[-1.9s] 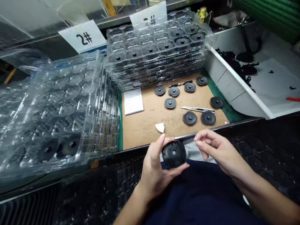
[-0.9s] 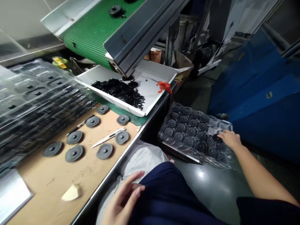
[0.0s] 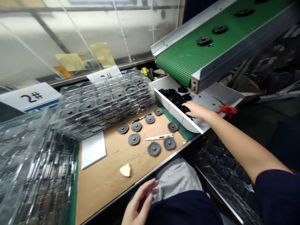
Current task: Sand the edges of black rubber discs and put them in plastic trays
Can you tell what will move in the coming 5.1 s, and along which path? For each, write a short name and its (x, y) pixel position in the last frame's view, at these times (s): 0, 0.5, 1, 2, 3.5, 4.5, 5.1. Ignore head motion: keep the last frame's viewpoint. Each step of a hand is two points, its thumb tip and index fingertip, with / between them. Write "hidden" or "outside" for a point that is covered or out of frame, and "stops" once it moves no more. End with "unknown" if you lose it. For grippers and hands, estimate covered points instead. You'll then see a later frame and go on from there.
black rubber disc: hidden (192, 105) (129, 179) (79, 223) (106, 215) (96, 210) (101, 209)
cream triangular sanding pad: (126, 170) (126, 170) (126, 170) (87, 202) (110, 178) (135, 188) (139, 182)
left hand: (153, 193)/(155, 181) (149, 185)/(154, 178) (120, 200)/(124, 170) outside/(84, 207) outside/(114, 185) outside/(97, 193) (85, 224)/(103, 192)
right hand: (183, 110)/(182, 106) (187, 107)/(191, 101) (127, 201)/(133, 167) (84, 211)/(76, 206) (110, 184)/(103, 184) (132, 187)/(133, 178) (136, 181)/(140, 193)

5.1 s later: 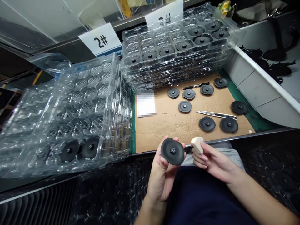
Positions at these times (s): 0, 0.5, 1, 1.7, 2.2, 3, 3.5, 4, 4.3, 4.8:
black rubber disc: (172, 151) (173, 150) (172, 151) (175, 150) (172, 154) (167, 159) (163, 152) (159, 146) stops
cream triangular sanding pad: (197, 144) (194, 147) (177, 166) (181, 145) (164, 139) (163, 147) (172, 137) (177, 131) (178, 126) (150, 155)
left hand: (166, 157)/(167, 139) (167, 156)/(168, 138) (175, 154)/(169, 137) (167, 160)/(168, 135) (168, 157)/(174, 140) (159, 161)/(173, 146) unknown
right hand: (199, 143)/(201, 154) (195, 147)/(190, 140) (178, 164)/(165, 160) (189, 151)/(178, 145) (177, 140)/(164, 141) (167, 149)/(156, 151) (162, 154)/(152, 154) (178, 130)/(173, 128) (177, 130)/(172, 124) (164, 159)/(151, 153)

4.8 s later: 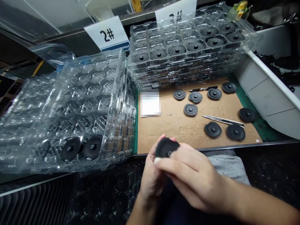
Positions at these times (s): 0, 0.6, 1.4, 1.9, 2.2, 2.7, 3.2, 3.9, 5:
black rubber disc: (168, 152) (165, 154) (175, 151) (191, 166) (206, 174) (196, 162) (193, 161) (193, 161) (225, 175)
cream triangular sanding pad: (158, 161) (178, 132) (181, 130) stops
left hand: (164, 166)/(167, 137) (149, 161)/(164, 137) (187, 164)/(155, 136) (202, 180)/(173, 134) (219, 195)/(187, 136) (206, 178)/(182, 140) (197, 167)/(198, 154) (197, 165)/(199, 151) (232, 189)/(210, 151)
right hand: (175, 167)/(161, 160) (182, 131)/(177, 126) (197, 154)/(189, 143) (201, 170)/(189, 158) (215, 181)/(202, 169) (216, 163)/(210, 157) (209, 166)/(202, 159) (204, 163)/(213, 164) (243, 189)/(244, 164)

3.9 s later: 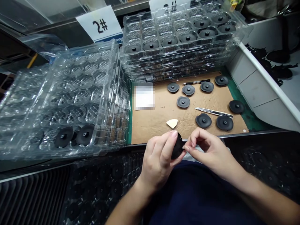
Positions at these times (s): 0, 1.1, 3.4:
black rubber disc: (176, 146) (203, 157) hidden
left hand: (181, 150)/(176, 133) (209, 169)/(191, 135) (183, 132)/(185, 124)
right hand: (186, 147)/(194, 148) (220, 169)/(220, 147) outside

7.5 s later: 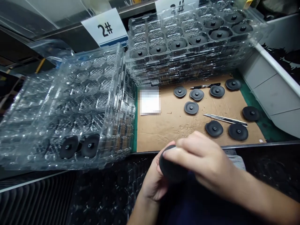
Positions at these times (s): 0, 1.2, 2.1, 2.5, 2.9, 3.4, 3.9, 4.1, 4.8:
black rubber disc: (172, 164) hidden (152, 154) (150, 152) (148, 150) (138, 159) (175, 166) (183, 180) outside
cream triangular sanding pad: hidden hidden (161, 135) (146, 161) (159, 137) (176, 130) stops
right hand: (177, 158)/(166, 159) (162, 164)/(150, 166) (168, 146)/(159, 134) (160, 167)/(145, 161) (169, 139)/(157, 138) (186, 140)/(179, 134) (197, 163)/(191, 153) (200, 168)/(190, 161) (175, 149)/(176, 146)

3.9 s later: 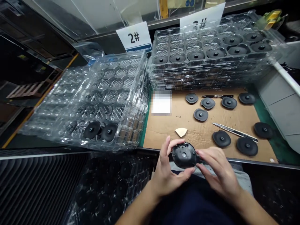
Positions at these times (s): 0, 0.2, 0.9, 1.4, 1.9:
black rubber disc: (184, 155) (190, 166) outside outside outside
left hand: (190, 170)/(169, 138) (195, 177)/(179, 142) outside outside (105, 210)/(108, 204)
right hand: (201, 165)/(197, 153) (204, 168)/(196, 159) (180, 151)/(181, 149) unknown

